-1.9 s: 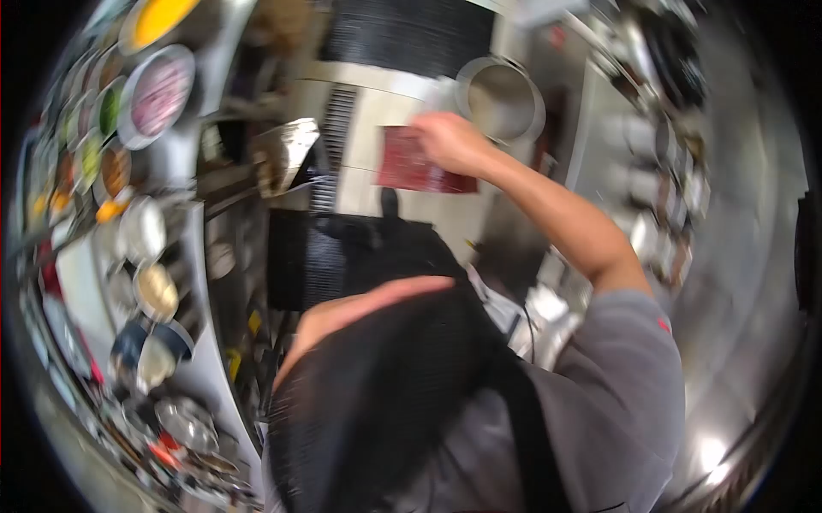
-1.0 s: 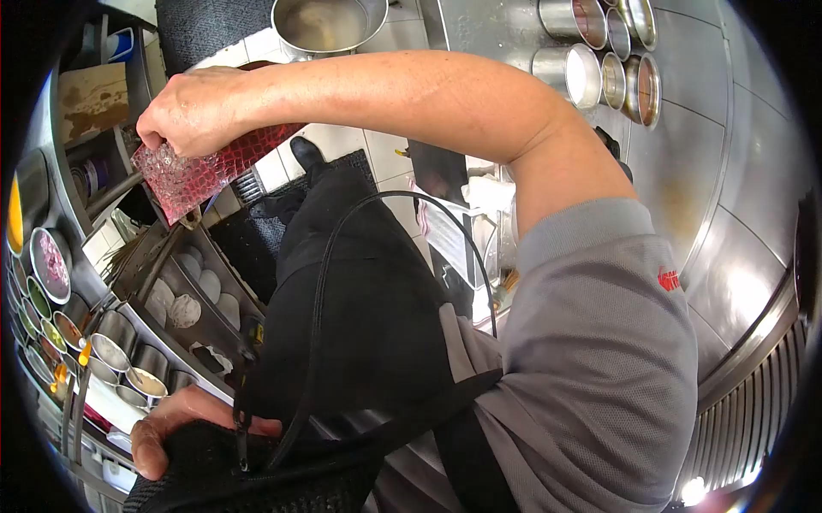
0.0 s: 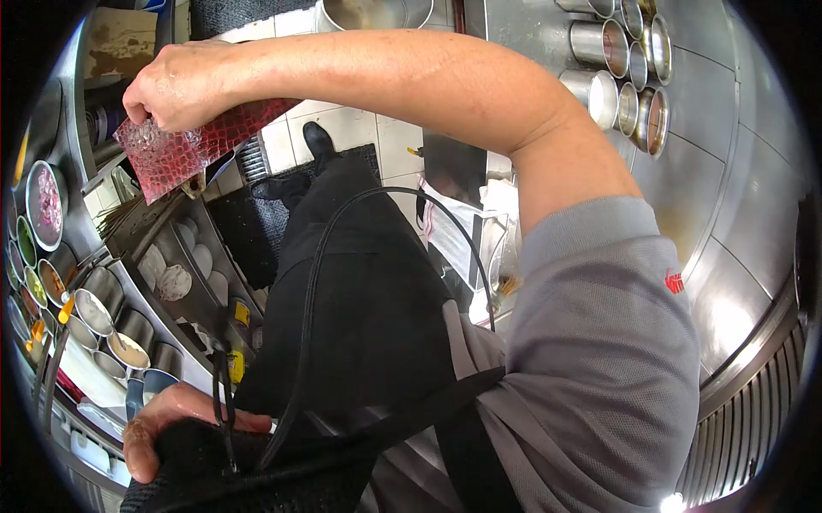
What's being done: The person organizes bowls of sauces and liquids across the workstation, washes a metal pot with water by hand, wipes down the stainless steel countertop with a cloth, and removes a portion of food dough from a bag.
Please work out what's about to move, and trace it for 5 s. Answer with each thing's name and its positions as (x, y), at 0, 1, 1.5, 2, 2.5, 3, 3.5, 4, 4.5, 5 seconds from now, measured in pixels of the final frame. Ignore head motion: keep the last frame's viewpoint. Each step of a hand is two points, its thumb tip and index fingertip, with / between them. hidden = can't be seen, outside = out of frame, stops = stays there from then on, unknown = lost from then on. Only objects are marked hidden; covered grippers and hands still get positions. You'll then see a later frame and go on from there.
long red textured strip: (193, 144) (163, 166) (91, 174) (125, 161) (179, 226) (238, 362) (224, 406) (208, 372) (210, 363) (226, 270)
left hand: (131, 443)/(236, 417) (212, 380)/(198, 335) (146, 291)/(137, 273) (149, 288)/(150, 284) (191, 330)/(187, 326) (272, 398)/(271, 393) (263, 424)/(263, 417) (238, 407)/(237, 400) (234, 388)/(223, 382) (222, 339)/(221, 333)
right hand: (162, 113)/(143, 120) (114, 195)/(96, 187) (50, 301)/(36, 296) unknown

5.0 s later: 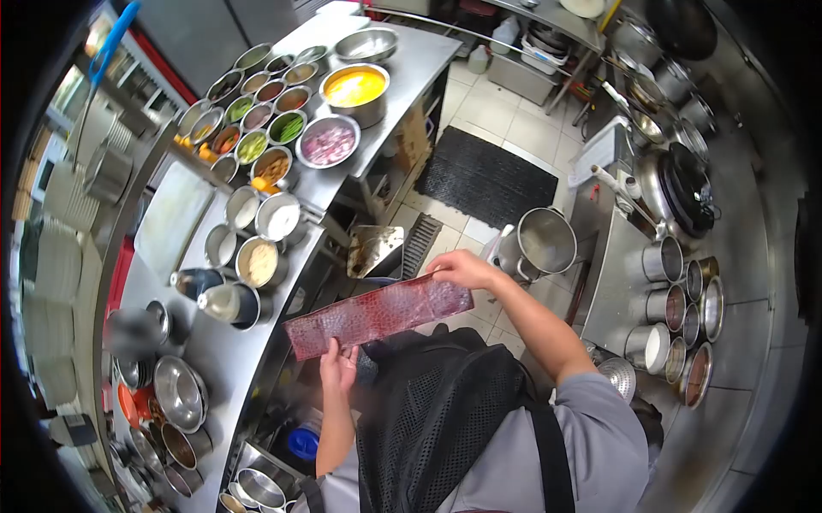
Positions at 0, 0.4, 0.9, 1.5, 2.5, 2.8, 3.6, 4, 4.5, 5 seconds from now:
long red textured strip: (379, 313) (455, 236) (507, 114) (530, 59) (585, 32) (585, 32) (585, 32) hidden hidden hidden
steel pot of dark soy sauce: (656, 260) (656, 260) (656, 260) (656, 260) (656, 260) (656, 260) (656, 260) (656, 260) (664, 264) (639, 223)
left hand: (331, 340)/(334, 337) (417, 239)/(420, 240) (484, 77)/(481, 78) (524, 22)/(521, 24) (574, 8)/(571, 9) (575, 27)/(573, 26) (602, 86)/(605, 93) (659, 171)/(660, 179) (665, 241)/(668, 240) (650, 197)/(654, 198)
right hand: (439, 277)/(429, 272) (548, 220)/(541, 217) (581, 140)/(578, 134) (561, 86)/(559, 89) (594, 53)/(595, 57) (536, 105)/(535, 108) (504, 97)/(501, 103) (501, 118)/(497, 123) (506, 125)/(501, 129) (575, 149)/(568, 157)

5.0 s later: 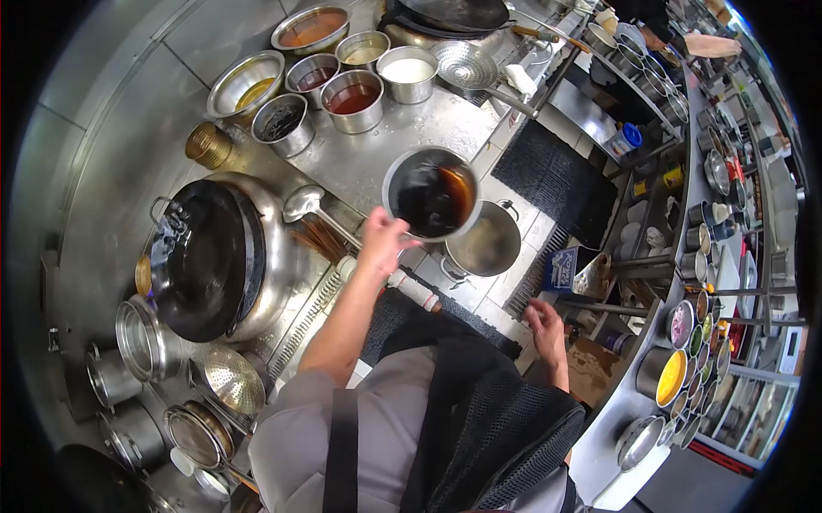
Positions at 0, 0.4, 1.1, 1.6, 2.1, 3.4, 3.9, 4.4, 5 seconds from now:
steel pot of dark soy sauce: (432, 195) (551, 307) (558, 392) (561, 387) (589, 327) (621, 64) (566, 3) (550, 7) (550, 9)
steel pot of chunky black sauce: (283, 124) (283, 124) (283, 124) (284, 123) (301, 133) (557, 15) outside outside outside
left hand: (406, 223)/(394, 220) (522, 314)/(518, 306) (335, 147)/(331, 144) (283, 138)/(282, 141) (291, 163)/(293, 160) (557, 18)/(553, 15) outside outside outside
right hand: (531, 311)/(532, 305) (563, 334)/(560, 333) (557, 401)/(555, 397) (557, 393)/(555, 392) (591, 351)/(587, 349) (639, 77)/(634, 77) (578, 9)/(576, 10) (559, 10)/(558, 13) (568, 11)/(571, 14)

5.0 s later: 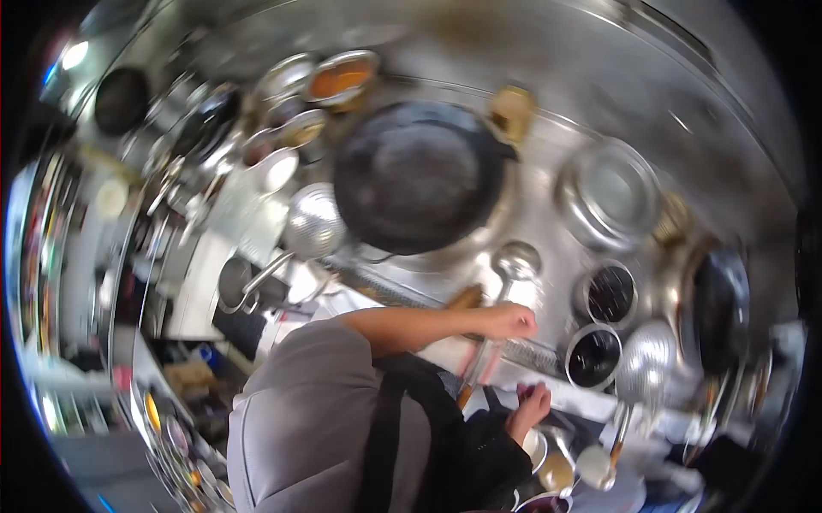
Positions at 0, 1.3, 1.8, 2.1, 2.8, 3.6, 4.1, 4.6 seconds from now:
steel pot of white liquid: (274, 172) (278, 174) (275, 174) (261, 185) (244, 206) (391, 271) (524, 303) (553, 316)
steel ladle with wooden handle: (492, 336) (492, 336) (492, 336) (492, 336) (492, 336) (480, 326) (468, 324) (473, 318)
left hand: (530, 335)/(531, 332) (263, 180)/(261, 185) (262, 185)/(258, 185) (249, 193)/(242, 194) (230, 203)/(222, 202) (370, 237)/(358, 228) (524, 277)/(545, 271) (543, 297)/(555, 308)
right hand: (543, 385)/(533, 390) (346, 324)/(358, 314) (333, 323)/(344, 316) (329, 323)/(340, 316) (308, 286)/(317, 278) (429, 396)/(447, 394) (428, 380)/(451, 373) (429, 380)/(453, 372)

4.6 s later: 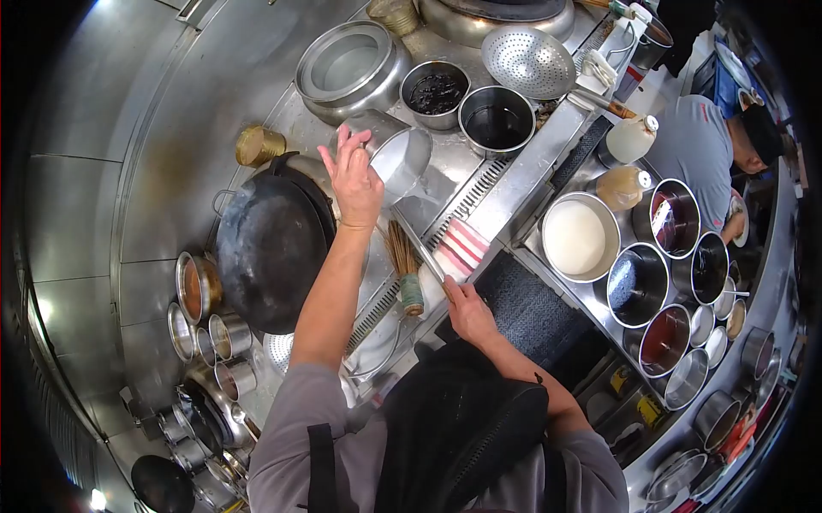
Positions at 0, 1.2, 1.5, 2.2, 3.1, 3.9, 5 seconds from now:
steel pot of white liquid: (389, 156) (537, 361) (595, 451) outside hidden hidden hidden
steel pot of pale yellow liquid: (227, 336) (227, 336) (227, 336) (227, 336) (227, 336) (227, 336) (241, 369)
left hand: (359, 165)/(368, 155) (498, 331)/(506, 316) (592, 424)/(608, 419) (591, 418)/(596, 415) (231, 410)/(229, 407) (228, 353)/(231, 354) (239, 395)/(237, 394)
right hand: (452, 306)/(451, 278) (547, 418)/(540, 407) (575, 477)/(576, 470) outside (438, 399)/(445, 390) (392, 401)/(397, 399) (336, 418)/(333, 412)

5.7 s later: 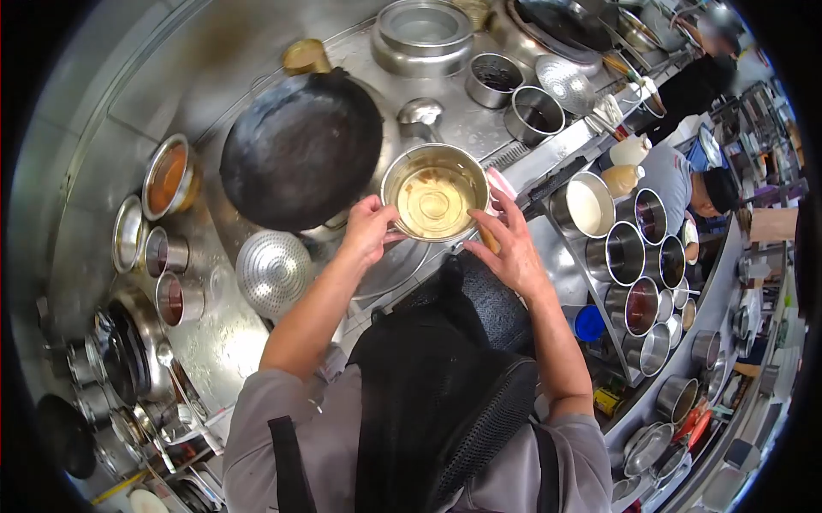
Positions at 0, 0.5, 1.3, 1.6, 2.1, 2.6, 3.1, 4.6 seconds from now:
steel pot of pale yellow liquid: (434, 194) (516, 148) (506, 126) (499, 123) (493, 125) (493, 130) (482, 118) (465, 132)
left hand: (397, 212)/(389, 211) (485, 164)/(480, 160) (481, 141)/(475, 139) (476, 140)/(470, 139) (476, 143)/(473, 145) (474, 145)/(478, 156) (468, 136)/(464, 133) (441, 115)/(440, 107)
right hand: (471, 245)/(474, 211) (538, 187)/(544, 171) (528, 158)/(535, 144) (523, 149)/(528, 135) (515, 135)/(516, 120) (504, 124)/(502, 110) (516, 126)/(511, 118) (479, 127)/(490, 137)

